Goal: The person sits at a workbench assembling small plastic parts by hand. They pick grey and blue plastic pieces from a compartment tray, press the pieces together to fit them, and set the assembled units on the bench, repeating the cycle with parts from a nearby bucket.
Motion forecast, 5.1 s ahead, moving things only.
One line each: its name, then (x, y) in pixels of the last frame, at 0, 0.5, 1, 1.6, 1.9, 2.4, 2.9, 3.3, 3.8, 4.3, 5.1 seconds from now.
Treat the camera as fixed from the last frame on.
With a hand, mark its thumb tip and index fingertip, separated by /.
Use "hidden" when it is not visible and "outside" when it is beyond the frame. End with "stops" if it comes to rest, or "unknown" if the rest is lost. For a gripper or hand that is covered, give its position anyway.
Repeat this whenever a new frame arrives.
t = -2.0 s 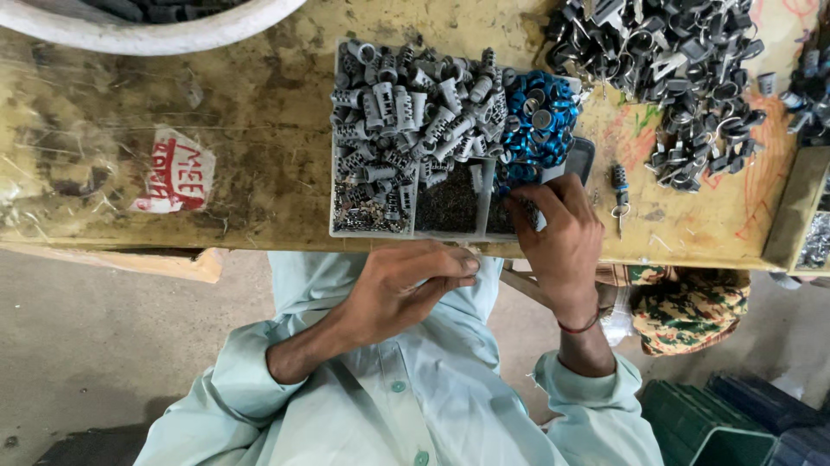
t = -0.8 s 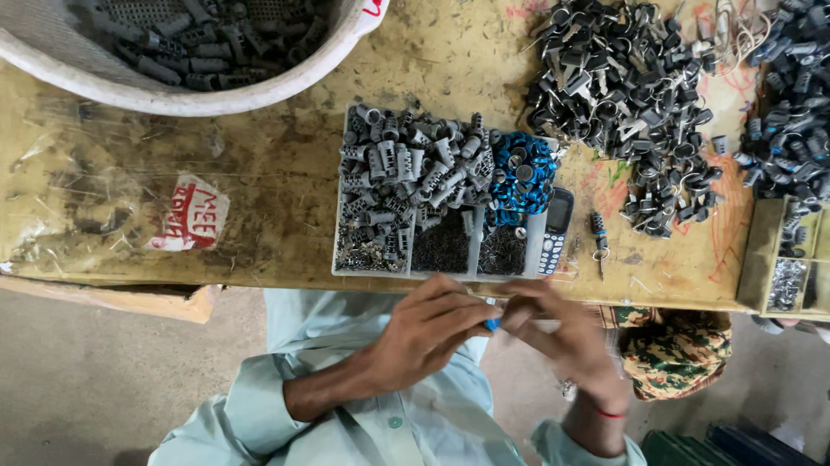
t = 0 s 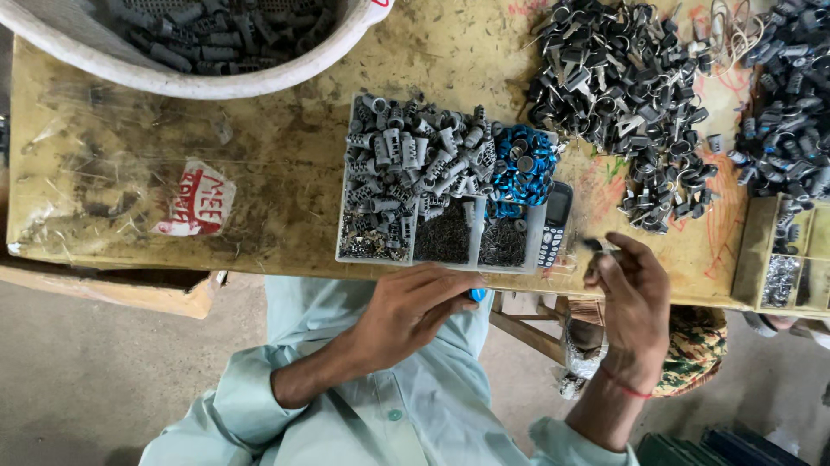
assembled lock cylinder with keys: (595, 247) (494, 265) (462, 265) hidden hidden hidden hidden hidden hidden hidden hidden
left hand: (471, 307)/(481, 279) (458, 308)/(460, 284) (462, 308)/(452, 286) (401, 301)/(400, 291) (350, 263)/(367, 237) (372, 257)/(370, 248) (423, 275)/(433, 259) (438, 286)/(447, 268) (433, 291)/(435, 279) (438, 295)/(439, 284) (455, 299)/(465, 296)
right hand: (602, 254)/(610, 242) (475, 296)/(503, 294) (458, 311)/(484, 279) (535, 252)/(546, 241) (456, 252)/(459, 236) (449, 244)/(454, 229) (462, 275)/(456, 275) (461, 285)/(458, 278) (488, 272)/(489, 258) (505, 255)/(508, 241) (470, 311)/(478, 305)

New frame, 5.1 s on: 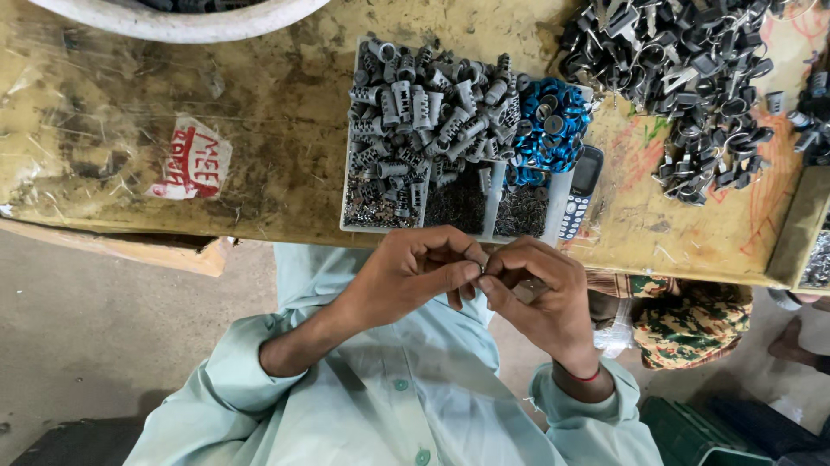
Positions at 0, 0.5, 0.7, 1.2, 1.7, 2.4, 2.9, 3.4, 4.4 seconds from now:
grey slotted lock cylinder: (485, 180) (485, 180) (485, 180) (491, 178) (480, 251) (467, 255) (460, 263) (461, 267) (457, 257)
left hand: (471, 267)/(481, 264) (473, 274)/(476, 267) (459, 289)/(464, 279) (461, 277)/(464, 274) (465, 267)/(465, 266) (461, 266)/(458, 265) (452, 270)/(442, 271) (448, 275)/(438, 276) (447, 268)/(442, 258)
right hand: (485, 279)/(494, 274) (482, 276)/(493, 267) (474, 289)/(482, 275) (488, 184)/(499, 171) (489, 254)/(483, 231) (486, 258)/(482, 245) (474, 263)/(471, 247) (468, 272)/(469, 255) (475, 267)/(471, 251)

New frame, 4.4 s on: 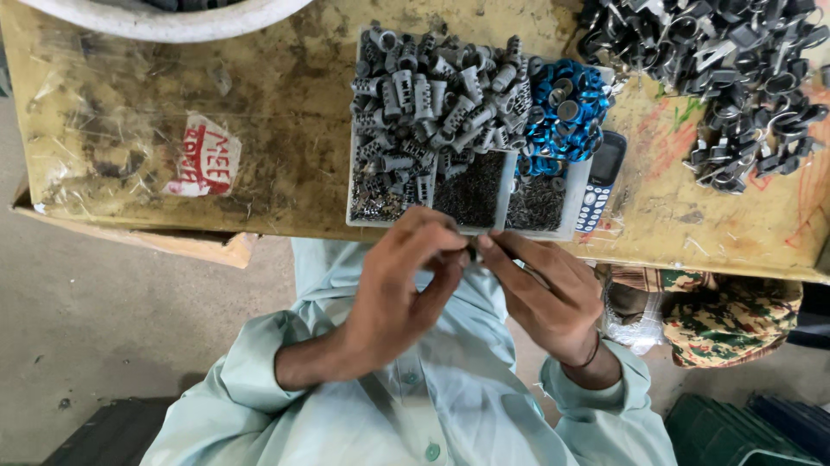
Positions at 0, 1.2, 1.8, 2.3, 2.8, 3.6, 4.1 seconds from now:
grey slotted lock cylinder: (472, 250) (492, 251) (480, 231) (498, 265) (556, 230) (659, 169) (659, 169)
blue metal cap: hidden hidden (491, 230) (508, 267) (561, 235) (661, 176) (661, 176)
bunch of black-headed keys: hidden hidden (772, 37) hidden hidden (678, 205) (678, 205)
left hand: (463, 262)/(458, 251) (470, 290)/(499, 261) (485, 242)/(495, 219) (498, 282)/(516, 254) (491, 310)/(511, 285) (370, 215)/(377, 199) (387, 219)/(385, 204)
right hand: (493, 260)/(487, 244) (501, 282)/(502, 253) (765, 59)/(767, 25) (649, 279)/(658, 268) (523, 296)/(510, 255) (478, 215)/(477, 195) (484, 208)/(487, 199)

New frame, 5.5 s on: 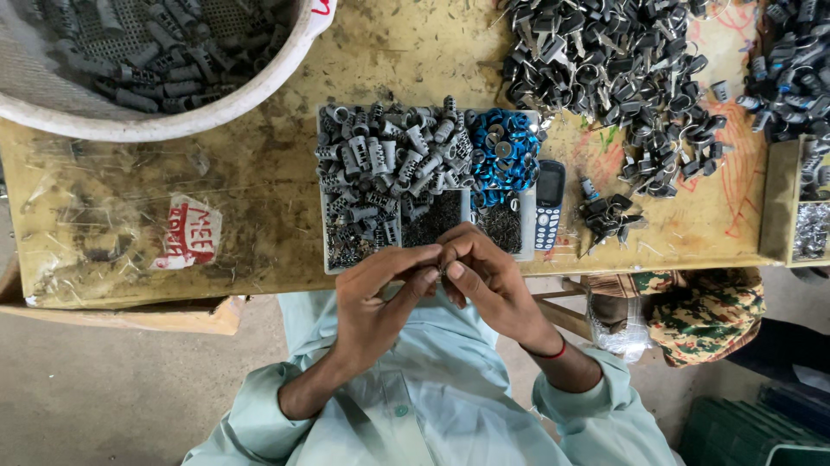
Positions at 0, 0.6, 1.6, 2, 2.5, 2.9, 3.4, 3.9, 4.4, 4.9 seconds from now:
left hand: (428, 273)/(433, 254) (432, 279)/(432, 267) (430, 274)/(431, 265) (433, 281)/(433, 273) (443, 286)/(443, 277) (438, 286)/(446, 282) (437, 293)/(441, 288) (441, 303)/(441, 292) (439, 314)/(441, 311) (440, 311)/(440, 307)
right hand: (456, 267)/(445, 267) (450, 273)/(455, 255) (488, 256)/(488, 237) (508, 236)/(505, 227) (501, 258)/(506, 249) (458, 292)/(467, 285) (453, 298)/(460, 290) (452, 305)/(464, 288) (452, 315)/(453, 295) (457, 234)/(465, 223)

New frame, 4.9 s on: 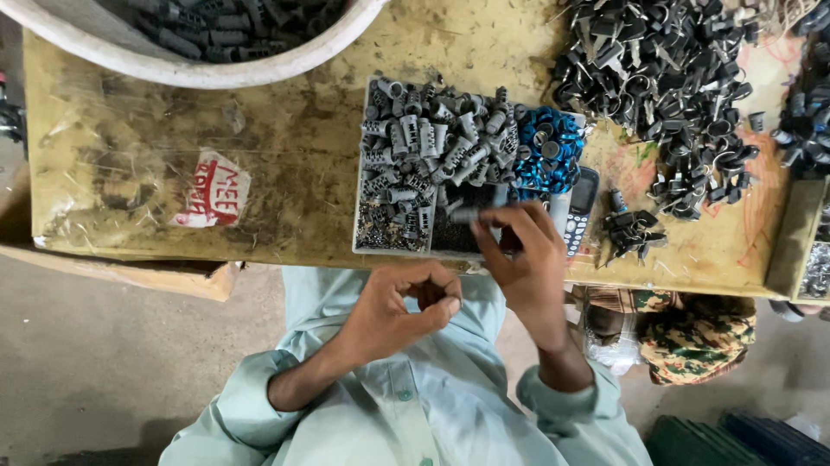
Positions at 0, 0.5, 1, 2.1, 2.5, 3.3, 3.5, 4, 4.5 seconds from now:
grey slotted lock cylinder: (467, 215) (465, 276) (463, 274) (474, 307) (474, 318) (472, 286) (468, 287) (475, 284) (482, 286)
blue metal cap: hidden hidden hidden hidden hidden hidden hidden (528, 240) (496, 293)
left hand: (452, 304)/(452, 301) (454, 290)/(449, 287) (456, 286)/(449, 286) (464, 313)/(449, 311) (461, 321)/(445, 319) (476, 308)/(472, 282) (458, 297)/(465, 278) (471, 300)/(477, 291) (455, 304)/(481, 292)
right hand: (477, 230)/(487, 219) (480, 285)/(472, 265) (494, 294)/(470, 275) (486, 311)/(484, 298) (482, 316)/(482, 304) (476, 304)/(481, 281) (497, 283)/(503, 255) (537, 242)/(537, 240) (510, 298)/(499, 286)

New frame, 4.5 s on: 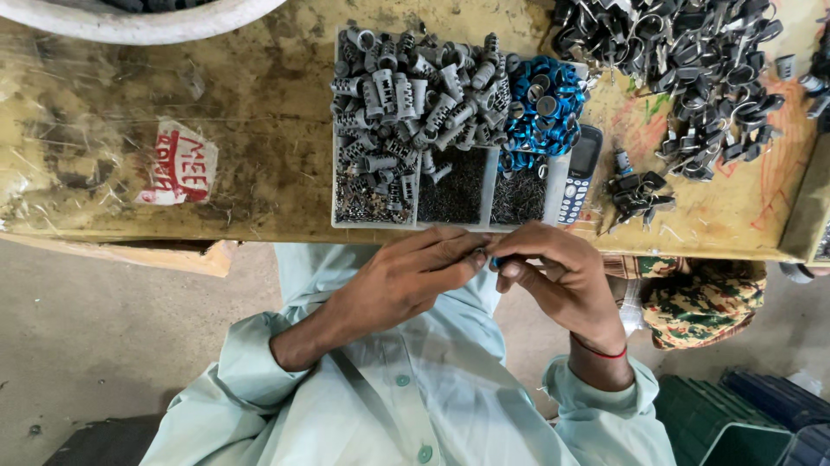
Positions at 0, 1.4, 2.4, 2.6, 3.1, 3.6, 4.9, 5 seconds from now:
grey slotted lock cylinder: (622, 163) (640, 200) hidden hidden hidden hidden hidden hidden
blue metal cap: (625, 170) (655, 204) hidden hidden hidden hidden hidden hidden
bunch of black-headed keys: (638, 195) (672, 221) (539, 305) (513, 295) (643, 187) stops
grey slotted lock cylinder: (479, 256) (472, 285) hidden hidden hidden hidden hidden hidden
blue metal cap: (494, 263) (485, 287) hidden hidden hidden hidden hidden hidden
left hand: (451, 275)/(477, 262) (473, 296)/(490, 272) (451, 307)/(492, 276) (466, 302)/(508, 284) (402, 208)/(407, 190) (368, 201)/(370, 193) (453, 228)/(460, 211) (453, 231)/(463, 215)
right hand: (509, 268)/(497, 255) (665, 234)/(686, 221) (527, 313)/(514, 258) (523, 303)/(507, 241) (631, 196)/(676, 142) (464, 202)/(471, 187) (483, 225)/(468, 227) (480, 226)/(465, 229)

